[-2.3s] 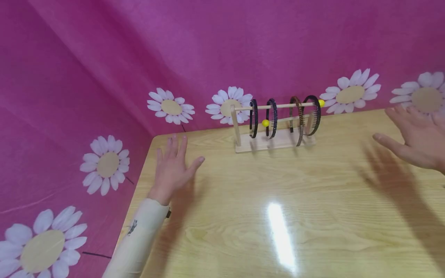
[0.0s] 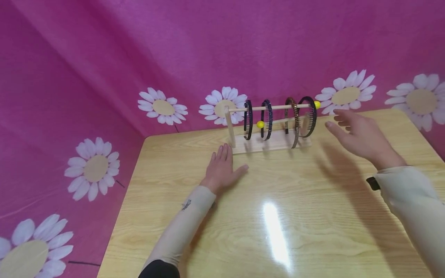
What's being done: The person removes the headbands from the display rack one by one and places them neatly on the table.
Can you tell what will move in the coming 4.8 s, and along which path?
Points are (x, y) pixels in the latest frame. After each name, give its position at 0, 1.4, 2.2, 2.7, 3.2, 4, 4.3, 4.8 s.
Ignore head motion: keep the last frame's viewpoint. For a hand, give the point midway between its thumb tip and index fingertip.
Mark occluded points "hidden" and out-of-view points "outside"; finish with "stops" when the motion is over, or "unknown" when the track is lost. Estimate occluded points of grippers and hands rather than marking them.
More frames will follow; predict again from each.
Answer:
thin black toothed headband: (308, 117) (308, 116) (306, 115) (306, 109) (308, 102) (319, 87) (326, 79) (320, 91)
right hand: (328, 119) (313, 121) (315, 119) (316, 113) (320, 106) (333, 93) (343, 88) (340, 99)

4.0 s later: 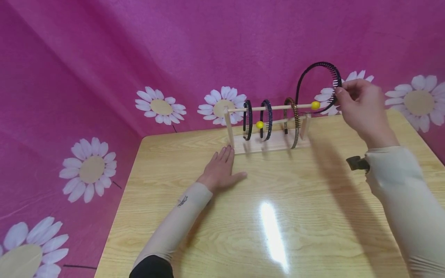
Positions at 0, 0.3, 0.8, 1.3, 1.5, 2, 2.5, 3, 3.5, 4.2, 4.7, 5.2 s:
thin black toothed headband: (319, 87) (327, 80) (321, 91) (300, 121) (294, 132) (280, 159) (275, 172) (270, 175) (270, 174) stops
right hand: (334, 93) (344, 88) (341, 100) (322, 119) (316, 127) (301, 148) (293, 159) (286, 163) (284, 162) (282, 161) stops

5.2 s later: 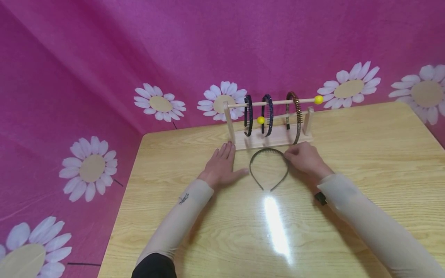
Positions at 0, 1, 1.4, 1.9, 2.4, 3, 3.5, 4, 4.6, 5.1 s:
brown toothed headband: (295, 116) (295, 116) (295, 116) (294, 116) (297, 112) (302, 93) (315, 82) (332, 94) (320, 135) (314, 154)
right hand: (284, 154) (297, 141) (297, 122) (297, 116) (302, 111) (311, 98) (333, 91) (354, 100) (342, 127) (329, 143)

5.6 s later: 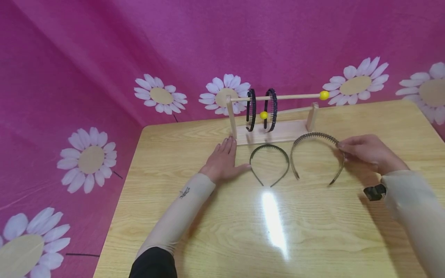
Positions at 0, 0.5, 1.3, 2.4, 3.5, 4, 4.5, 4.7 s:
dark beaded headband: (271, 110) (271, 110) (271, 110) (271, 110) (271, 108) (271, 106) (271, 99) (270, 97)
right hand: (335, 146) (333, 149) (331, 152) (317, 129) (274, 120) (280, 117) (283, 110) (282, 108)

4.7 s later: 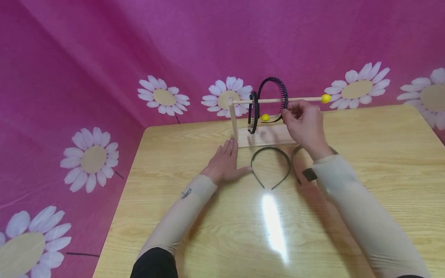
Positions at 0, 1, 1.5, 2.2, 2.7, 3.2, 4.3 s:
dark beaded headband: (273, 100) (288, 78) (304, 76) (334, 92) (354, 106) (362, 124) (370, 151)
right hand: (284, 111) (302, 95) (319, 92) (353, 107) (375, 115) (384, 126) (387, 142)

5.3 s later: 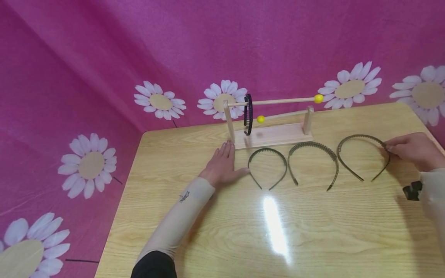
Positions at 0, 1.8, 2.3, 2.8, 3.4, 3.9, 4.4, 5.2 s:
black toothed headband: (248, 114) (248, 114) (248, 114) (248, 114) (248, 114) (248, 114) (248, 113) (255, 102)
right hand: (383, 146) (389, 146) (369, 131) (313, 124) (265, 125) (250, 125) (254, 123) (264, 110)

